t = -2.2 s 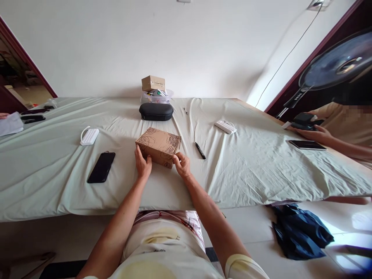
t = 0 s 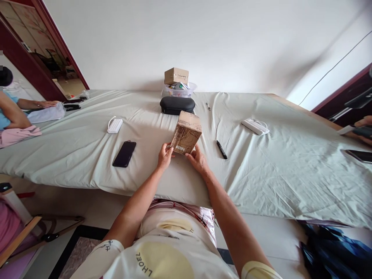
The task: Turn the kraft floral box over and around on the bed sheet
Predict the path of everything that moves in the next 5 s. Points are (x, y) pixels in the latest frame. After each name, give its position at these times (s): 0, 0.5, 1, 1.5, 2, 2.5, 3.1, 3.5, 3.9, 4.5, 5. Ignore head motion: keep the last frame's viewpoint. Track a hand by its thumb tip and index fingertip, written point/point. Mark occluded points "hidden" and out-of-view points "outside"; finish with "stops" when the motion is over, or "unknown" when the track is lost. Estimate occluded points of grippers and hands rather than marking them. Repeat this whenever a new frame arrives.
kraft floral cardboard box: (187, 133) (185, 131) (189, 135) (187, 134) (186, 138) (181, 138) (177, 134) (182, 133) (189, 145) (186, 137) (185, 137)
right hand: (185, 152)/(193, 140) (184, 153)/(186, 147) (181, 153)/(180, 152) (209, 144)/(209, 143) (209, 143)/(207, 147) (201, 145)/(200, 146) (197, 146)/(197, 145) (202, 145)/(203, 149) (212, 146)/(211, 143) (194, 151)/(198, 150) (194, 151)/(201, 153)

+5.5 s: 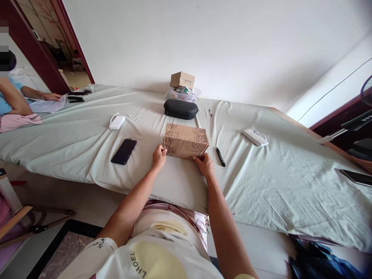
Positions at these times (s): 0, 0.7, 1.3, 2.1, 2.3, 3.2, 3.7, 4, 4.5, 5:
left hand: (165, 149)/(163, 151) (165, 149)/(164, 151) (164, 149)/(163, 150) (170, 148)/(164, 137) (171, 148)/(169, 138) (176, 152)/(174, 144) (165, 146)/(165, 137) (179, 153)/(172, 140) (177, 153)/(179, 146) (171, 150)/(173, 144)
right hand: (193, 155)/(200, 159) (194, 159)/(201, 160) (193, 157)/(200, 159) (198, 153)/(200, 151) (179, 163)/(178, 153) (199, 158)/(199, 152) (184, 164)/(181, 160) (182, 162)/(178, 160) (188, 156)/(187, 148) (205, 154)/(210, 146)

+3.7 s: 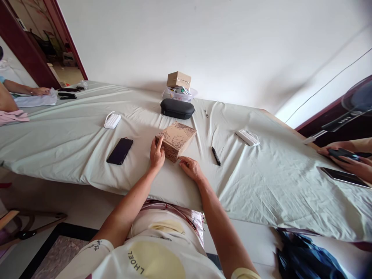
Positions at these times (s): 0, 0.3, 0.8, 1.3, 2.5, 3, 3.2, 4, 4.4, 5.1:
kraft floral cardboard box: (178, 139) (179, 140) (187, 141) (185, 143) (186, 142) (183, 140) (183, 141) (183, 144) (180, 143) (183, 142)
left hand: (162, 146)/(162, 136) (176, 153)/(170, 140) (175, 153)/(176, 146) (169, 149)/(171, 144) (165, 148)/(162, 141) (165, 152)/(162, 144) (164, 152)/(163, 144) (165, 149)/(165, 141) (170, 149)/(163, 138) (176, 156)/(176, 145)
right hand: (181, 163)/(178, 160) (179, 162)/(175, 159) (185, 156)/(185, 147) (201, 154)/(206, 146) (206, 154)/(210, 148) (195, 160)/(198, 152) (196, 161)/(199, 150) (202, 153)/(201, 149) (189, 157)/(188, 152) (198, 153)/(203, 147)

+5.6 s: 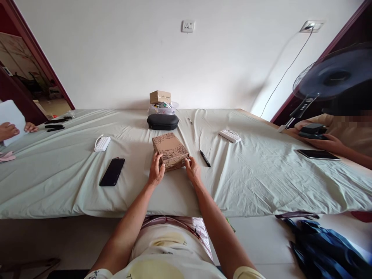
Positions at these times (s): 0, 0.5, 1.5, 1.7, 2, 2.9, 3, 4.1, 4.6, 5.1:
left hand: (163, 163)/(162, 154) (157, 162)/(157, 154) (163, 168)/(163, 169) (163, 168)/(163, 170) (163, 168)/(163, 171) (160, 167)/(160, 169) (160, 167)/(160, 169) (171, 167)/(156, 153) (164, 167)/(154, 150) (159, 163)/(154, 152)
right hand: (185, 158)/(186, 158) (184, 158)/(184, 158) (179, 166)/(181, 163) (180, 165)/(182, 166) (180, 164)/(182, 165) (177, 164)/(180, 168) (176, 164)/(180, 168) (172, 166)/(172, 156) (190, 153)/(193, 144) (185, 162)/(187, 160)

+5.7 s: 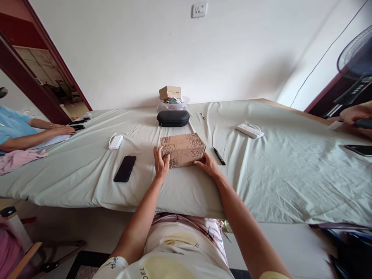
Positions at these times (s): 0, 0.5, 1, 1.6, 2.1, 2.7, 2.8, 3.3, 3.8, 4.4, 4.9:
black marker pen: (219, 156) (219, 156) (214, 155) (210, 154) (172, 166) (178, 162) (190, 157) (213, 153) stops
black smartphone: (125, 168) (125, 168) (125, 168) (125, 168) (125, 168) (125, 168) (125, 168) (125, 168) (125, 168) (127, 167) (135, 169)
left hand: (168, 155)/(161, 146) (167, 153)/(162, 145) (169, 155)/(166, 146) (170, 155)/(166, 147) (172, 159)/(165, 146) (171, 162)/(163, 147) (170, 162)/(164, 148) (167, 163)/(166, 150) (160, 166)/(157, 153) (131, 172)/(115, 169) (142, 177)/(125, 174)
right hand: (193, 160)/(201, 160) (208, 153)/(207, 153) (214, 159)/(214, 156) (216, 154)/(217, 149) (176, 170)/(175, 166) (184, 168)/(179, 162) (196, 161)/(194, 155) (209, 155)/(210, 152) (214, 155)/(212, 151) (216, 151)/(214, 150) (218, 150)/(215, 149)

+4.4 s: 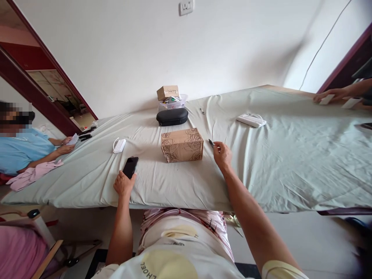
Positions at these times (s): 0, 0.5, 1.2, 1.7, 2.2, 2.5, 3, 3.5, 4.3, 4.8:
black smartphone: (130, 168) (137, 169) (142, 171) (153, 174) (170, 161) (170, 163) (169, 166) (134, 168) (131, 169) (131, 169)
left hand: (134, 173)/(119, 171) (144, 176)/(129, 175) (148, 179)/(135, 176) (161, 186)/(146, 176) (189, 186)/(158, 166) (189, 187)/(158, 169) (187, 187)/(157, 172) (144, 174)/(129, 169) (148, 162)/(142, 157) (169, 149)/(162, 140)
right hand: (214, 145)/(212, 144) (215, 144)/(213, 143) (216, 145)/(214, 143) (209, 151)/(208, 150) (181, 191)/(178, 178) (177, 189)/(179, 178) (178, 190)/(177, 181) (202, 139)/(203, 133) (199, 146)/(198, 142) (197, 151)/(203, 142)

